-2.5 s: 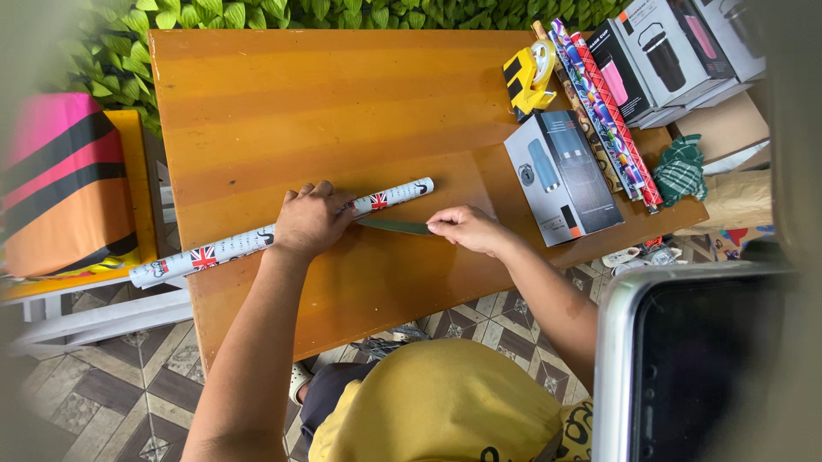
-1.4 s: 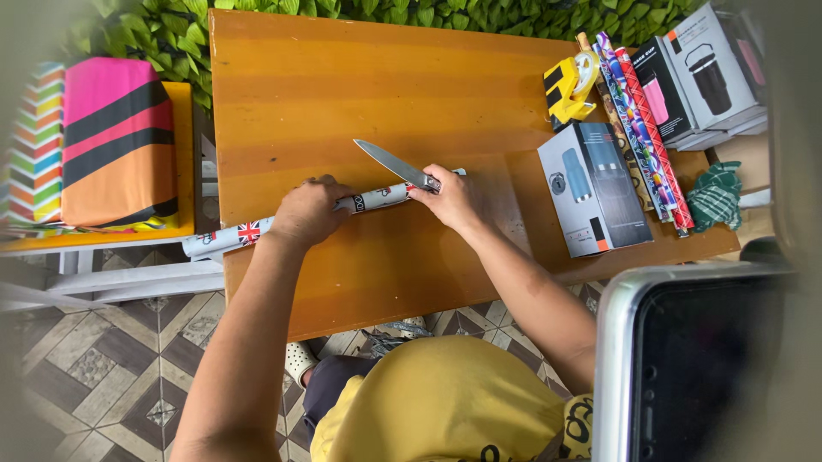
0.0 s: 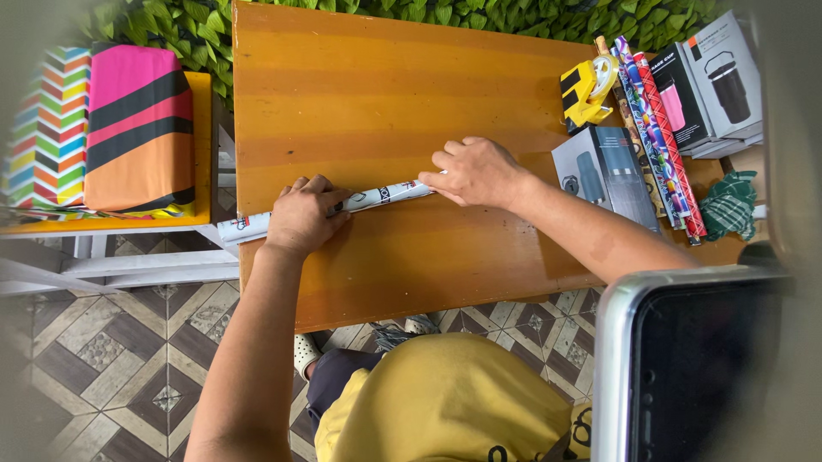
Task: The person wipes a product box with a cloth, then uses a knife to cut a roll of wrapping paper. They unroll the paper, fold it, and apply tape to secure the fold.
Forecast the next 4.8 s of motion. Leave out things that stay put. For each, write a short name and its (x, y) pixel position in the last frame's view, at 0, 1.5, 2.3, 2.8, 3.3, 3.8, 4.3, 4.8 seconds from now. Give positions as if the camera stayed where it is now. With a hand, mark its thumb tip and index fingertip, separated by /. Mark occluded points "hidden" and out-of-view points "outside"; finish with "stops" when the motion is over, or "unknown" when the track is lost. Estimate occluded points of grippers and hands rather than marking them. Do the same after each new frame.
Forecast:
white London-print wrapping paper roll: (337, 204) (337, 205) (345, 208) (350, 211) (389, 197) (392, 195) (391, 198) (356, 219)
steel kitchen knife: (424, 186) (416, 190) (432, 175) (502, 167) (411, 155) (413, 151) (403, 155) (425, 131)
left hand: (345, 215)/(346, 194) (343, 220)/(346, 194) (343, 219)/(347, 187) (321, 229)/(339, 204) (370, 214)/(384, 193) (367, 238)/(388, 205) (367, 246)/(387, 210) (317, 265)/(347, 235)
right hand: (432, 184)/(427, 178) (427, 193)/(426, 184) (447, 180)/(449, 173) (506, 190)/(518, 167) (389, 206)/(414, 189) (404, 205)/(417, 191) (396, 207)/(410, 188) (411, 185)/(435, 164)

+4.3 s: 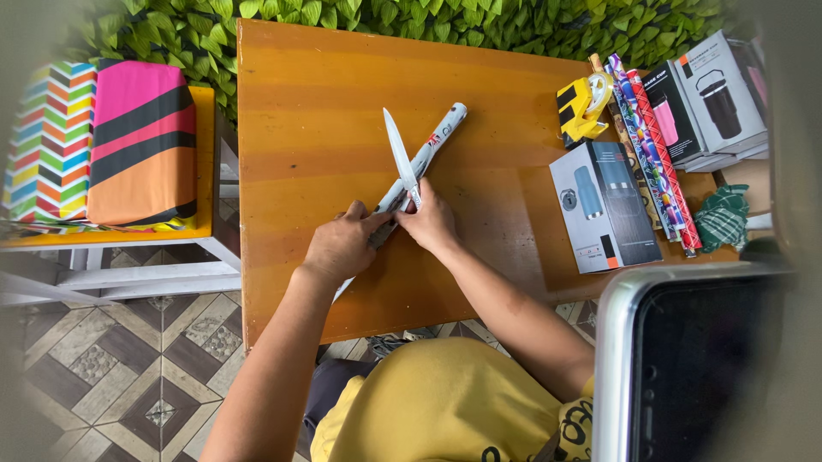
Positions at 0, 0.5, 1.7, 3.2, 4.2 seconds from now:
white London-print wrapping paper roll: (392, 203) (357, 224) (337, 216) (313, 225) (312, 224)
steel kitchen knife: (403, 162) (424, 138) (418, 153) (436, 182) (452, 184)
left hand: (368, 250)/(388, 215) (319, 268)/(349, 239) (367, 202)/(383, 181) (352, 223)/(368, 203) (353, 228)/(367, 202)
right hand: (396, 212)/(410, 193) (410, 190)/(434, 170) (434, 181)/(435, 174) (456, 181)/(445, 168) (479, 183)/(463, 163)

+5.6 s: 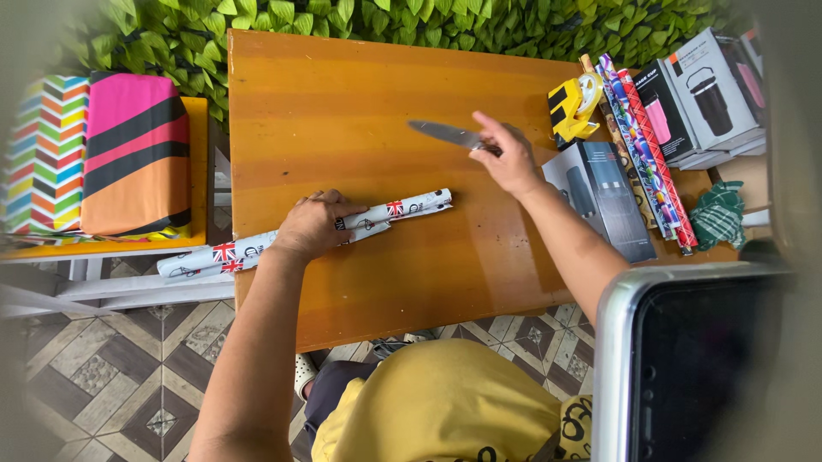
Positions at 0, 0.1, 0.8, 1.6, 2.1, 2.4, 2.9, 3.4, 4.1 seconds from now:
white London-print wrapping paper roll: (308, 234) (308, 233) (314, 238) (333, 236) (373, 222) (364, 212) (368, 208) (386, 208) (385, 198)
steel kitchen knife: (460, 137) (468, 134) (429, 159) (457, 153) (496, 180) stops
left hand: (351, 236)/(363, 210) (350, 237)/(362, 210) (352, 222)/(362, 193) (356, 260)/(349, 197) (380, 251)/(387, 201) (345, 202)/(370, 177) (350, 224)/(362, 182) (361, 247)/(375, 196) (365, 239)/(368, 206)
right hand: (468, 158)/(471, 123) (481, 153)/(488, 112) (414, 208)/(455, 151) (442, 189)/(484, 146) (418, 215)/(416, 189) (405, 232)/(402, 215) (401, 219)/(413, 207) (391, 244)/(378, 223) (376, 284)/(374, 230)

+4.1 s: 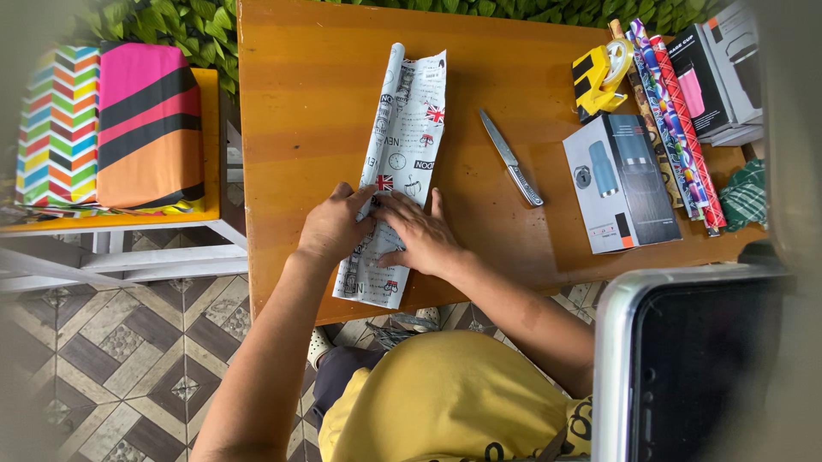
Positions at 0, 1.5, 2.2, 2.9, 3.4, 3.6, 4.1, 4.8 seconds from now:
white London-print wrapping paper roll: (390, 180) (374, 185) (371, 172) (379, 176) (374, 177) (376, 183) (380, 190) (392, 205)
left hand: (369, 222)/(373, 187) (388, 216)/(366, 172) (370, 194)/(344, 143) (420, 182)/(421, 176) (424, 176)/(411, 174) (437, 195)/(419, 187) (439, 189)/(431, 188) (468, 179)/(463, 178)
right hand: (381, 268)/(379, 212) (447, 194)/(435, 179) (458, 199)/(452, 196) (474, 186)/(498, 157) (456, 187)/(465, 165) (441, 181)/(471, 153) (454, 191)/(479, 151) (465, 190)/(482, 156)

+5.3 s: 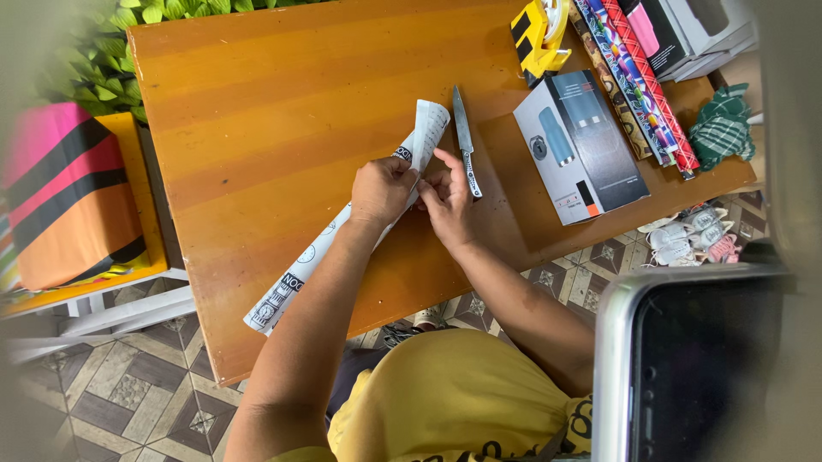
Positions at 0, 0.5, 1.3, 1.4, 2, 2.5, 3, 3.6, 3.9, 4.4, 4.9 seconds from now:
white London-print wrapping paper roll: (351, 219) (345, 228) (339, 240) (340, 242) (334, 243) (337, 248) (337, 249) (335, 248) (336, 247) (333, 249) (342, 247)
left hand: (412, 172)/(408, 169) (422, 172)/(414, 176) (418, 168)/(411, 170) (418, 169)/(410, 170) (412, 171)/(404, 173) (408, 179)/(400, 182) (412, 187)/(397, 190) (404, 188)/(396, 189) (407, 189)/(397, 190) (382, 180)/(374, 183) (389, 190)/(383, 188)
right hand: (423, 185)/(435, 152) (430, 177)/(434, 172) (413, 199)/(417, 192) (412, 195)/(415, 193) (404, 201)/(409, 196) (405, 205)/(411, 202) (406, 209)/(407, 200) (406, 207)/(413, 201) stops

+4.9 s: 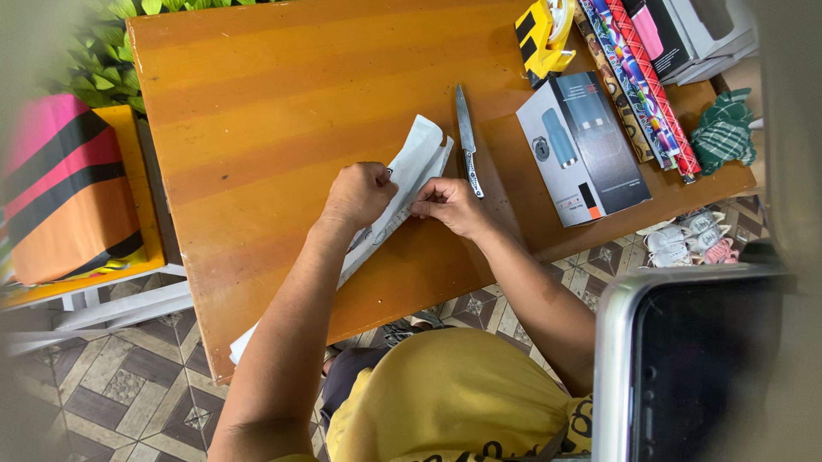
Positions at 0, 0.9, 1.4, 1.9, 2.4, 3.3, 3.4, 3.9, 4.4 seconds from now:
white London-print wrapping paper roll: (344, 244) (353, 216) (354, 217) (356, 219) (361, 213) (339, 191) (338, 191) (352, 175) (349, 157)
steel kitchen knife: (467, 141) (467, 141) (467, 141) (467, 141) (467, 141) (468, 141) (461, 140) (445, 204) (441, 218)
left hand: (393, 188)/(387, 186) (393, 219)/(384, 213) (380, 203)/(376, 206) (385, 202)/(382, 207) (378, 221)/(377, 218) (359, 221)/(360, 208) (359, 220)/(359, 209) (368, 196)/(370, 190) (369, 177)/(368, 172)
right hand: (413, 208)/(417, 205) (421, 197)/(407, 186) (401, 210)/(399, 206) (386, 224)/(390, 220) (395, 219)/(398, 219) (457, 162)/(475, 140) (462, 169)/(479, 138) (457, 239)/(458, 191) (451, 249)/(450, 191)

